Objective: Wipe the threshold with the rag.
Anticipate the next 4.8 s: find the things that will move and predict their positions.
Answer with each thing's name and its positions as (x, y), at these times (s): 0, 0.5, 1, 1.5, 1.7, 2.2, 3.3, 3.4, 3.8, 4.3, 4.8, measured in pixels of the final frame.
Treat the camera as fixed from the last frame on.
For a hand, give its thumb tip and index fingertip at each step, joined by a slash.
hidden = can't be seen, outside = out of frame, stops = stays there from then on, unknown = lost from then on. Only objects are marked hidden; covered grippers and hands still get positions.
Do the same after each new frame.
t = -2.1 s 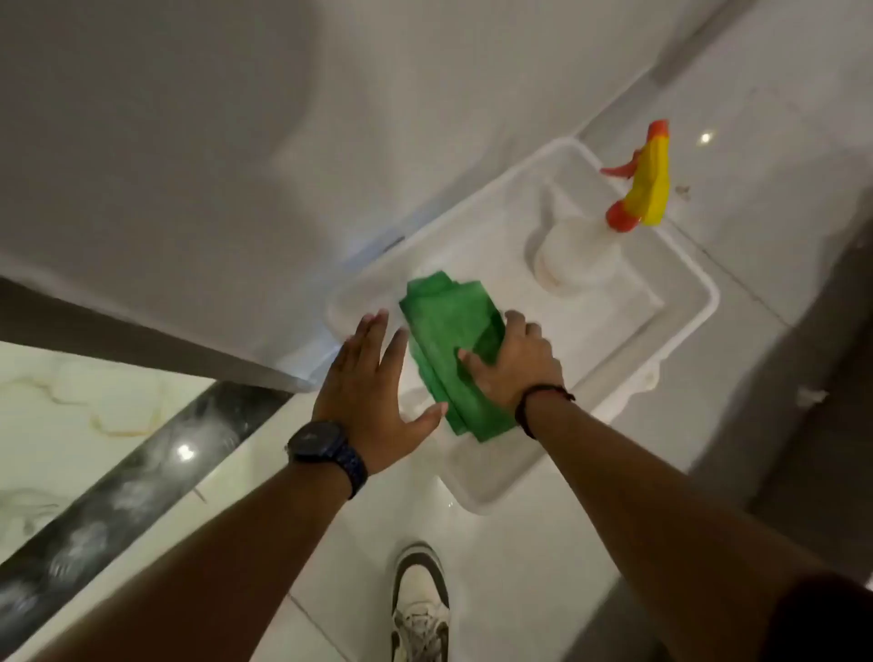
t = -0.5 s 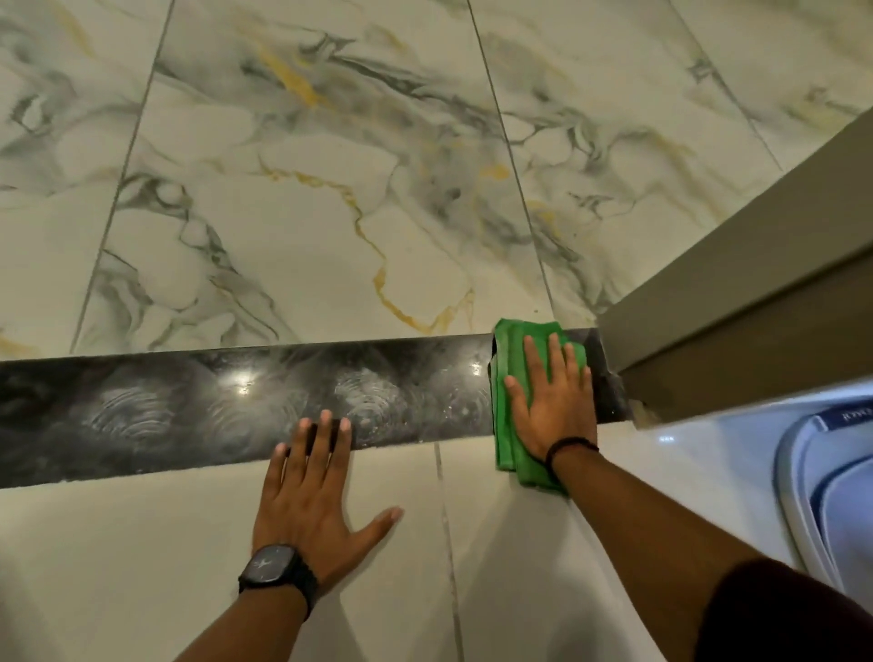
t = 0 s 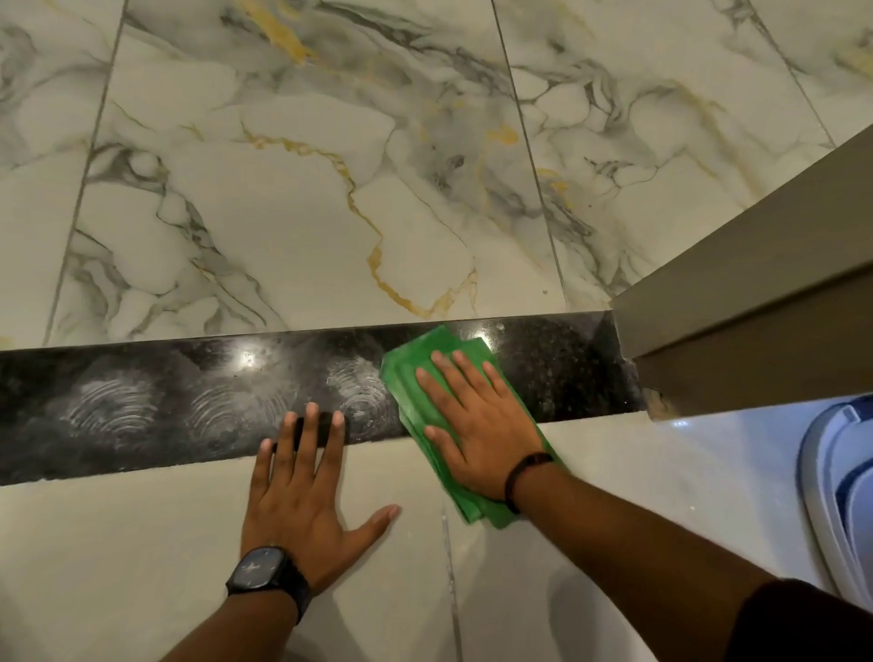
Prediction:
green rag: (457, 416) (523, 376) (453, 392) (368, 388) (384, 421) (385, 375) (240, 420) (271, 440) (280, 360) (210, 421) (60, 410)
left hand: (392, 502)/(336, 416) (396, 501)/(337, 415) (374, 519)/(305, 432) (358, 518)/(280, 433) (339, 511)/(256, 430) (300, 503)/(207, 431) (199, 512)/(85, 452) (167, 511)/(40, 457) (109, 509)/outside (39, 516)/outside (46, 519)/outside
right hand: (433, 422)/(427, 368) (495, 350)/(517, 309) (436, 438)/(421, 392) (349, 414)/(341, 359) (385, 460)/(361, 412) (357, 387)/(366, 335) (246, 457)/(210, 416) (286, 477)/(243, 440) (257, 376)/(256, 328) (230, 451)/(191, 418) (75, 452)/(24, 409)

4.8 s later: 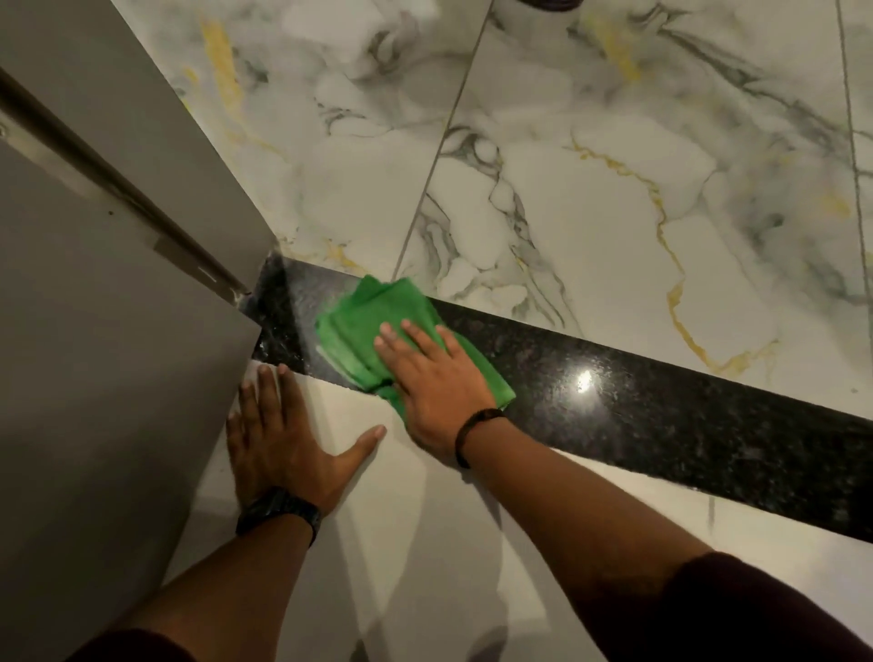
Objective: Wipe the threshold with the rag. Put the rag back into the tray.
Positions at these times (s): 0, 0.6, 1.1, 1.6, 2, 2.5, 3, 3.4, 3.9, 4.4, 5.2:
green rag: (402, 344) (390, 317) (400, 314) (338, 341) (327, 320) (448, 329) (626, 378) (705, 464) (821, 495) (816, 536) outside
left hand: (379, 430)/(282, 372) (381, 431)/(282, 372) (383, 432)/(282, 370) (383, 436)/(276, 375) (380, 434)/(275, 373) (389, 428)/(278, 374) (587, 505)/(458, 434) (651, 515)/(518, 440) (700, 535)/(567, 445) (709, 544)/(582, 444) outside/(845, 516)
right hand: (402, 382)/(380, 334) (381, 342)/(364, 290) (391, 335)/(381, 291) (348, 379)/(303, 346) (343, 356)/(302, 313) (455, 358)/(430, 310) (634, 414)/(609, 357) (737, 510)/(699, 459) (843, 543)/(818, 487) (819, 581)/(802, 519) outside

